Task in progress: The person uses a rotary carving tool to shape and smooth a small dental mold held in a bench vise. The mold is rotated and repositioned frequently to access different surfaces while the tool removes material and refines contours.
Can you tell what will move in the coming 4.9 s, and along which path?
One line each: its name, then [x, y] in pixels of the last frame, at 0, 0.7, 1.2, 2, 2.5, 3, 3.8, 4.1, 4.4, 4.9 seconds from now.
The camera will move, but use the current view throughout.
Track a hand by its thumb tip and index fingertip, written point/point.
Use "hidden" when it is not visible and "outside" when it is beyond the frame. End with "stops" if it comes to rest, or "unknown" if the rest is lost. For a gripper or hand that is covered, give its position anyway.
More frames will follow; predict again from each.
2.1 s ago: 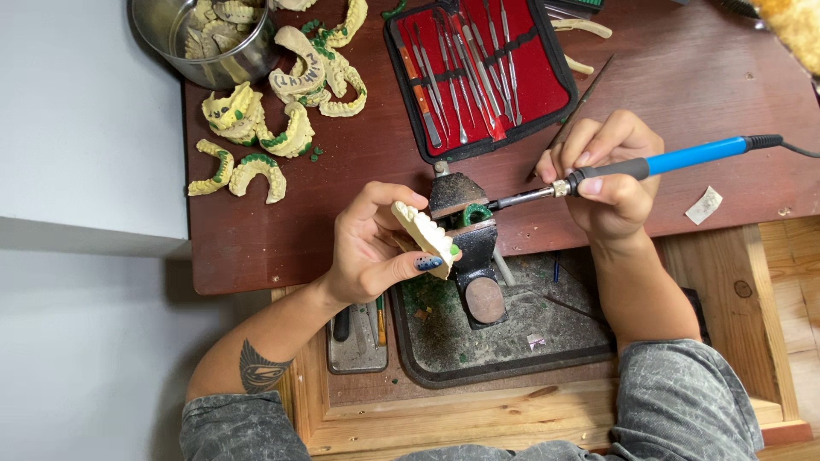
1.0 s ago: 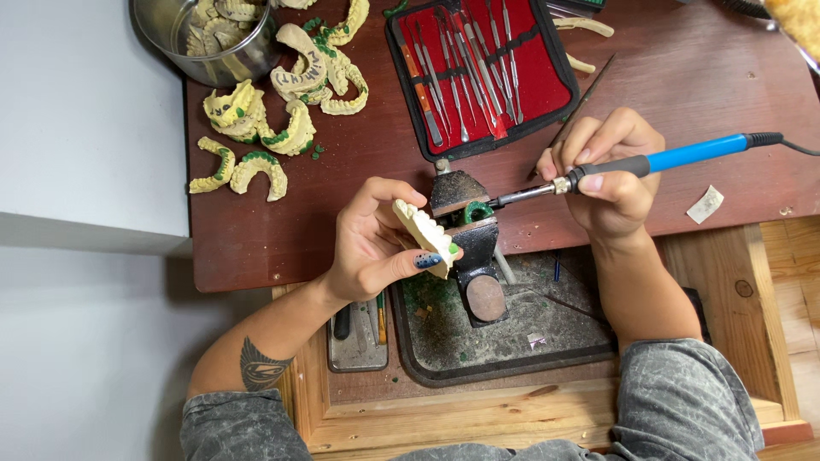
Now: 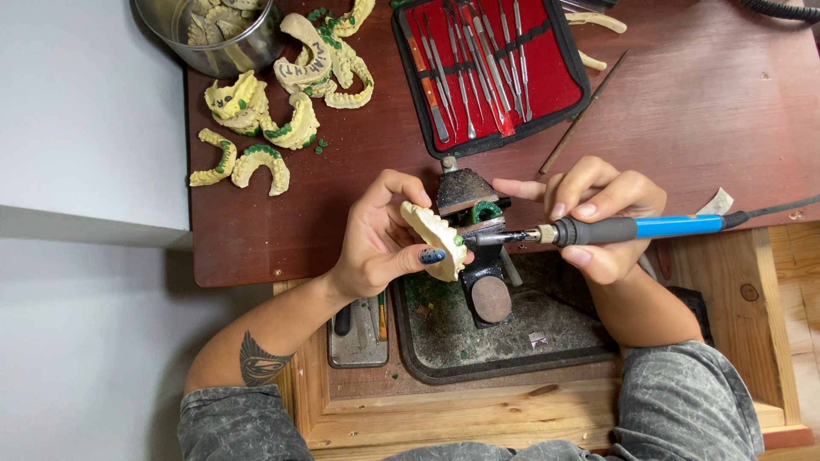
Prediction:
blue and gray soldering-iron carving tool: [623, 229] [621, 232] [620, 232] [620, 231] [619, 232] [619, 231] [630, 221] [656, 176] [648, 174] [646, 176]
left hand: [441, 259]/[429, 206] [435, 251]/[433, 196] [437, 251]/[433, 197] [437, 253]/[433, 197] [436, 253]/[432, 198] [436, 253]/[432, 198] [435, 253]/[435, 194] [432, 253]/[440, 181] [442, 265]/[435, 181] [447, 266]/[435, 190]
right hand: [564, 258]/[590, 220] [564, 261]/[585, 225] [564, 261]/[585, 225] [564, 258]/[585, 223] [563, 262]/[586, 224] [564, 259]/[587, 221] [576, 247]/[599, 209] [604, 188]/[611, 165] [593, 188]/[600, 165] [589, 187]/[599, 166]

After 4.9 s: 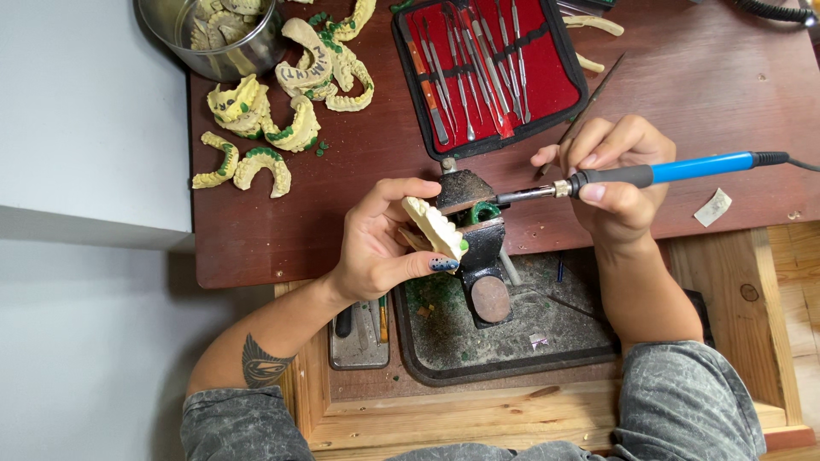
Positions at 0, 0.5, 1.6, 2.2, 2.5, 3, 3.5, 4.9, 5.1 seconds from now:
blue and gray soldering-iron carving tool: [641, 175] [641, 176] [642, 176] [622, 225] stops
left hand: [445, 266]/[433, 191] [445, 265]/[434, 195] [447, 265]/[429, 205] [450, 272]/[419, 221] stops
right hand: [584, 187]/[594, 166] [585, 187]/[595, 167] [585, 187]/[595, 166] [573, 247]/[584, 217] stops

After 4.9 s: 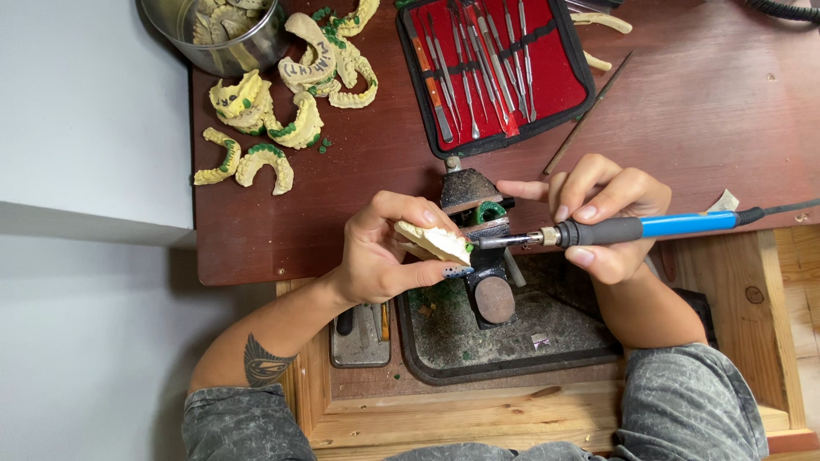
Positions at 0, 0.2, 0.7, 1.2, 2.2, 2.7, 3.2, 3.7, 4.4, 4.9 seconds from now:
cream dental mold with green wax spot: [437, 242] [437, 242] [437, 243] [437, 242] [437, 243] [437, 244] [439, 256] [448, 274] [438, 236] [446, 228]
blue and gray soldering-iron carving tool: [628, 229] [628, 228] [629, 229] [628, 228] [629, 226] [628, 226] [635, 221] [652, 200] [665, 172] [651, 173]
left hand: [454, 276]/[426, 224] [454, 277]/[426, 223] [452, 276]/[426, 224] [453, 276]/[425, 225] [454, 276]/[426, 222] [452, 276]/[426, 224] [451, 284]/[430, 241] [448, 295]/[446, 270] [446, 272]/[433, 207] [446, 251]/[432, 183]
right hand: [574, 249]/[589, 222] [575, 249]/[589, 219] [577, 250]/[589, 223] [577, 249]/[589, 222] [577, 246]/[591, 219] [576, 246]/[589, 219] [589, 244]/[598, 214] [606, 216]/[618, 185] [610, 187]/[617, 161] [594, 190]/[602, 162]

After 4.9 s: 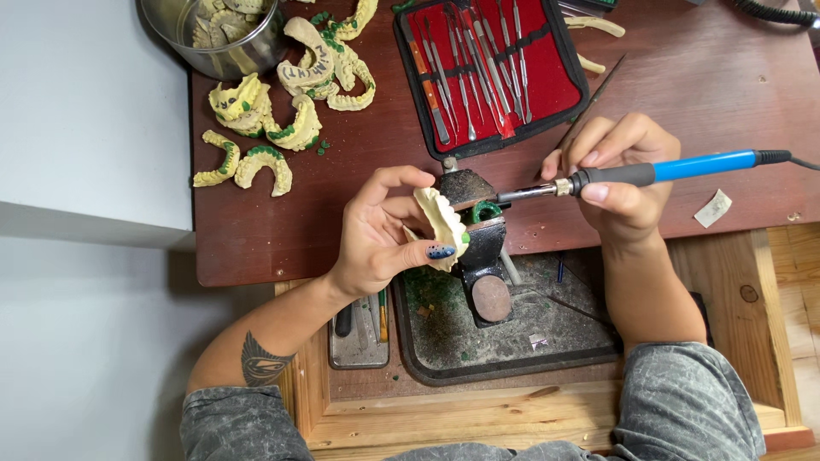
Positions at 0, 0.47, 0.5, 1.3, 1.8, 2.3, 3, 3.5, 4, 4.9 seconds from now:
cream dental mold with green wax spot: [443, 228] [443, 230] [443, 230] [443, 231] [438, 252] [439, 271] [434, 267] stops
blue and gray soldering-iron carving tool: [643, 173] [641, 175] [641, 175] [643, 175] [641, 175] [643, 172] [649, 191] [629, 234] stops
left hand: [443, 250]/[429, 183] [439, 255]/[424, 188] [438, 256]/[425, 188] [441, 279]/[434, 190] [422, 294]/[441, 208] [428, 312]/[458, 228] [418, 298]/[453, 233] [429, 293]/[457, 228] stops
right hand: [588, 189]/[596, 162] [586, 189]/[594, 164] [586, 189]/[594, 164] [588, 191]/[596, 164] [584, 189]/[594, 164] [587, 187]/[594, 163] [602, 209]/[607, 182] [582, 264]/[587, 233] [576, 265]/[584, 236] [572, 264]/[582, 238]

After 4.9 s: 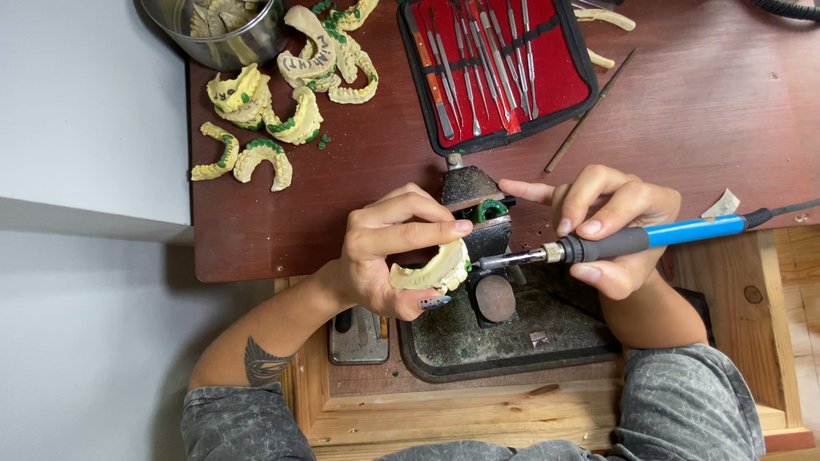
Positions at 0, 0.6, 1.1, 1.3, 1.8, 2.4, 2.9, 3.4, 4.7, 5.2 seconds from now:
cream dental mold with green wax spot: [437, 269] [436, 270] [436, 270] [436, 269] [436, 268] [434, 261] [434, 261] [434, 259] [426, 248] [410, 221]
left hand: [437, 293]/[464, 227] [436, 295]/[462, 228] [433, 298]/[462, 228] [436, 293]/[462, 227] [435, 290]/[462, 227] [423, 282]/[459, 225] [422, 281]/[457, 223] [420, 281]/[459, 223] [408, 261]/[455, 216] [382, 218]/[448, 212]
right hand: [580, 267]/[591, 240] [583, 264]/[592, 234] [579, 265]/[590, 236] [580, 268]/[590, 238] [580, 269]/[591, 243] [578, 268]/[593, 241] [577, 268]/[590, 241] [576, 269]/[591, 245] [584, 258]/[599, 227] [591, 253]/[604, 223]

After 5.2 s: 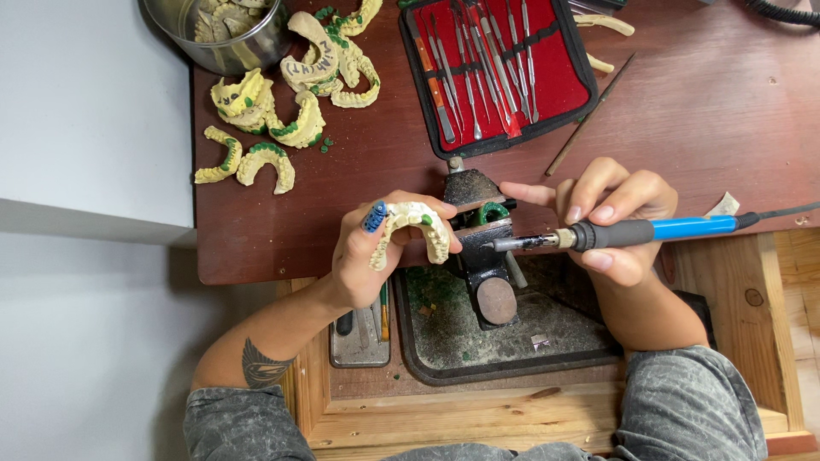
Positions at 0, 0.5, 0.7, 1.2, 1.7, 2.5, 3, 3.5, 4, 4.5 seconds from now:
cream dental mold with green wax spot: [413, 223] [416, 230] [417, 234] [414, 223] [435, 256] [460, 251] [450, 256] stops
blue and gray soldering-iron carving tool: [639, 232] [665, 180] [658, 177] [654, 178] [657, 179] [664, 188] [645, 226] [639, 227] stops
left hand: [384, 220]/[450, 214] [377, 239]/[446, 218] [383, 253]/[446, 219] [360, 226]/[411, 189] [431, 237]/[448, 190] [453, 265]/[452, 238] [451, 256]/[453, 238] stops
right hand: [592, 255]/[604, 225] [616, 193]/[620, 172] [608, 189]/[611, 168] [603, 193]/[609, 168] [603, 195]/[611, 171] [616, 203]/[619, 179] [595, 252]/[608, 221] [588, 252]/[603, 222] stops

